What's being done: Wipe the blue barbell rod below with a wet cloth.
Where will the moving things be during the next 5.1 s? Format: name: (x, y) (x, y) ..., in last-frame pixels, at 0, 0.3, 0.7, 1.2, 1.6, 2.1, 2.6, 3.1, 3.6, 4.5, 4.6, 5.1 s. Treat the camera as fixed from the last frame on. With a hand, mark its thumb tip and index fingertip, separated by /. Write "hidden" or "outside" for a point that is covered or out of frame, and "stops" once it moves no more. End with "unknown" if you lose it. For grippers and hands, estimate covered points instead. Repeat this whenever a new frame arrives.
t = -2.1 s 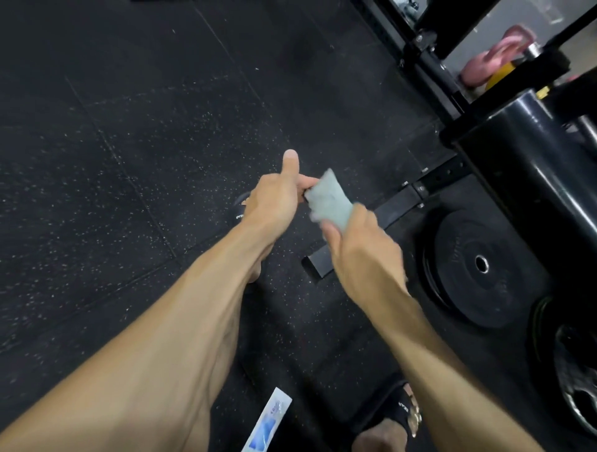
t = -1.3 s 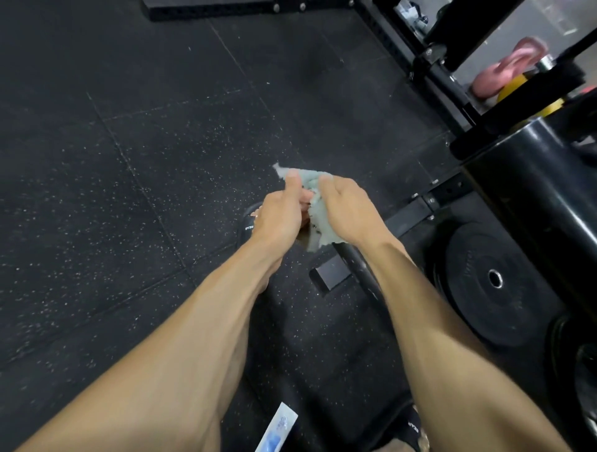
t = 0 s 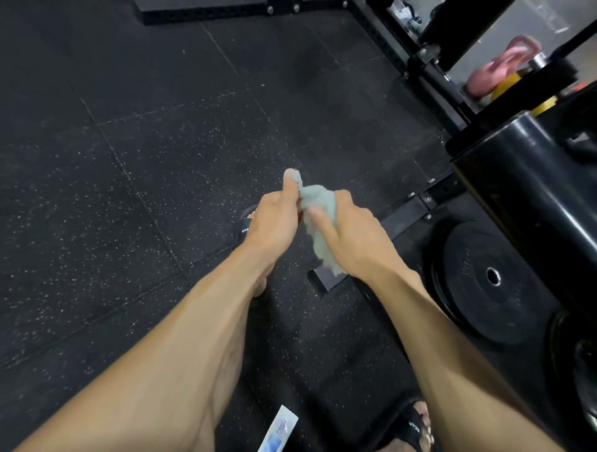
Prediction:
pale green cleaning cloth: (319, 212) (402, 326) (382, 295) (379, 290) (337, 226) (391, 310) (336, 208) (316, 204) (399, 328) (388, 307) (385, 310) (337, 241)
left hand: (289, 170)/(315, 207) (296, 172)/(330, 199) (302, 172)/(331, 197) (302, 166)/(333, 192) (308, 159)/(337, 195) (292, 170)/(328, 203) (279, 166)/(322, 194) (276, 153)/(318, 174) (292, 165)/(326, 198) (280, 169)/(316, 199) (278, 168)/(314, 197) (273, 170)/(311, 200)
right hand: (316, 208)/(329, 206) (398, 325)/(403, 322) (367, 313)/(397, 297) (365, 298)/(369, 280) (326, 226)/(349, 235) (372, 330)/(398, 292) (328, 235)/(343, 195) (313, 247)/(306, 194) (393, 361)/(418, 306) (378, 314)/(393, 306) (389, 290)/(396, 314) (330, 241)/(348, 243)

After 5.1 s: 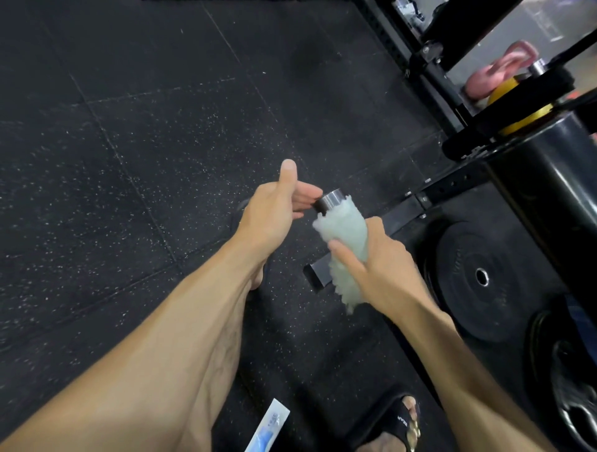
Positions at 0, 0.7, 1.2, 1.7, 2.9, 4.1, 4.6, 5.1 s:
pale green cleaning cloth: (345, 238) (328, 204) (320, 224) (380, 293) (402, 275) (395, 306) (382, 303) (415, 344)
left hand: (284, 161)/(320, 195) (289, 158)/(327, 189) (299, 159)/(332, 188) (303, 163)/(340, 188) (303, 166)/(333, 188) (299, 169)/(329, 191) (303, 187)/(330, 194) (303, 179)/(330, 191)
right hand: (339, 238)/(355, 241) (339, 230)/(337, 195) (313, 205)/(340, 195) (360, 321)/(393, 299) (338, 237)/(364, 207) (382, 327)/(395, 294) (396, 319)/(416, 279) (408, 346)/(446, 328)

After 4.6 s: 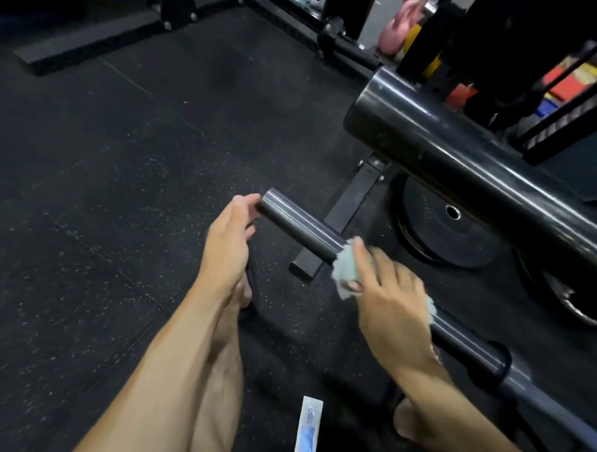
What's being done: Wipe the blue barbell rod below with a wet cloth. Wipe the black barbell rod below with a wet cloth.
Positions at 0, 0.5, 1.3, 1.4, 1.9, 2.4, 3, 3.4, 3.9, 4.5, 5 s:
pale green cleaning cloth: (349, 272) (390, 296) (358, 256) (288, 234) (502, 328) (558, 346) (454, 329) (318, 240) (552, 439) hidden hidden
left hand: (236, 199)/(264, 196) (231, 192)/(263, 193) (216, 189)/(247, 186) (226, 194)/(254, 191) (272, 227)/(270, 208) (292, 230)/(295, 235) (246, 222)/(271, 225) (233, 220)/(266, 223) (400, 358)/(424, 370) unknown
right hand: (366, 281)/(368, 239) (384, 300)/(411, 271) (288, 240)/(273, 200) (286, 233)/(293, 186) (525, 321)/(506, 341) outside/(588, 365) (378, 314)/(399, 273) (333, 258)/(331, 212) outside unknown

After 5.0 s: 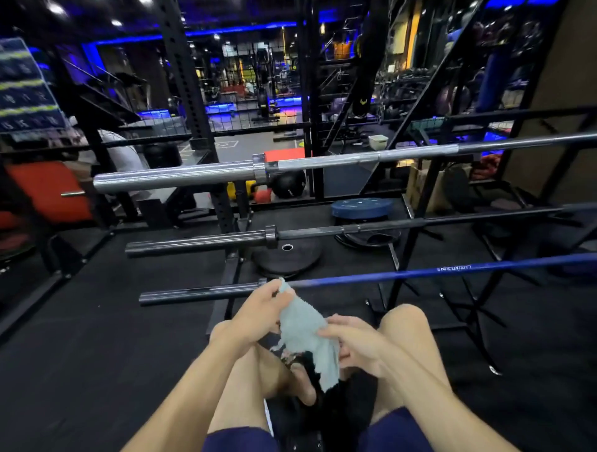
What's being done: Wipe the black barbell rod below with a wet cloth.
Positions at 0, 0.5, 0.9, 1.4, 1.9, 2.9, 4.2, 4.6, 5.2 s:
pale green cleaning cloth: (307, 331) (328, 314) (333, 296) (350, 283) (375, 270) (354, 272) (499, 251) (444, 259) (432, 264)
left hand: (295, 290)/(290, 303) (300, 279)/(297, 272) (320, 296)/(318, 294) (347, 270)/(348, 284) (294, 286)/(296, 283) (294, 284)/(295, 280) (400, 275)/(395, 271) stops
right hand: (313, 336)/(311, 329) (363, 310)/(349, 295) (350, 303)/(350, 292) (344, 284)/(349, 287) (373, 276)/(376, 271) (354, 276)/(355, 269) (505, 253)/(498, 255) (438, 264)/(430, 265) (442, 275)/(426, 263)

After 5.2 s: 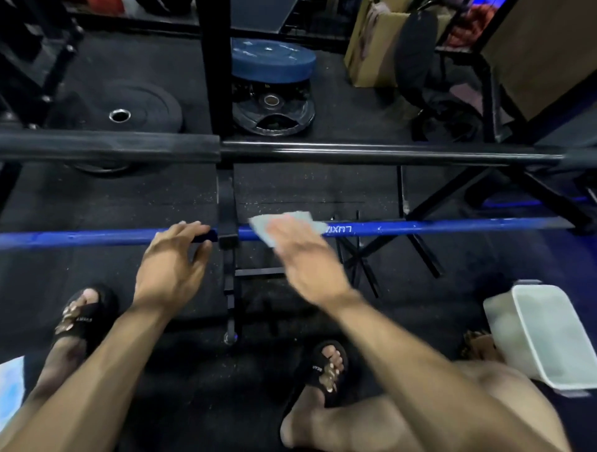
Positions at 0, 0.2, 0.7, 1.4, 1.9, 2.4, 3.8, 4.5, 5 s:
pale green cleaning cloth: (280, 226) (397, 220) (399, 220) (269, 222) (230, 232) (362, 273) outside (537, 254) outside
left hand: (205, 243)/(203, 231) (208, 245)/(203, 236) (214, 254)/(207, 231) (190, 262)/(195, 219) (180, 266)/(190, 222) (243, 282)/(246, 254) outside (535, 261)/(540, 257) outside
right hand: (291, 249)/(268, 222) (393, 229)/(396, 220) (404, 232)/(400, 215) (274, 240)/(266, 230) (236, 244)/(230, 238) (369, 261)/(369, 266) outside (545, 266)/(541, 256) outside

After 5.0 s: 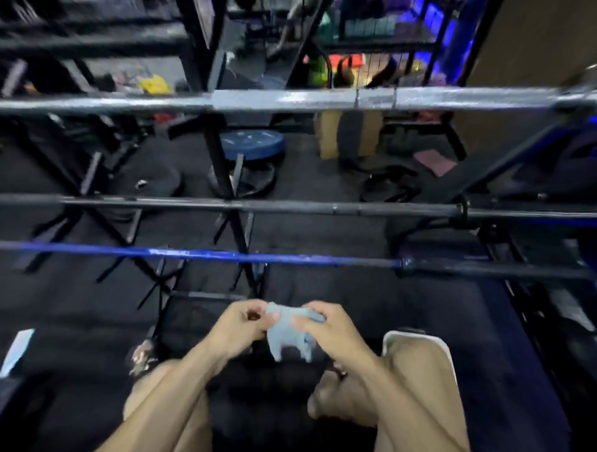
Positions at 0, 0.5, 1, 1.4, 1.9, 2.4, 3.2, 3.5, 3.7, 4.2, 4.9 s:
pale green cleaning cloth: (291, 330) (324, 315) (368, 236) (334, 261) (324, 258) (323, 260) (316, 257) (313, 254) (309, 253) (308, 250) (311, 261)
left hand: (287, 311)/(279, 324) (319, 286)/(300, 304) (289, 256)/(286, 243) (294, 261)/(285, 262) (293, 263)/(283, 259) stops
right hand: (293, 322)/(300, 324) (329, 302)/(321, 299) (369, 236)/(366, 226) (336, 258)/(334, 255) (323, 252)/(328, 259) (321, 255)/(327, 262) (314, 248)/(317, 259) (311, 247)/(315, 258) (311, 251)/(312, 258) (308, 246)/(313, 256) (307, 276)/(299, 260)

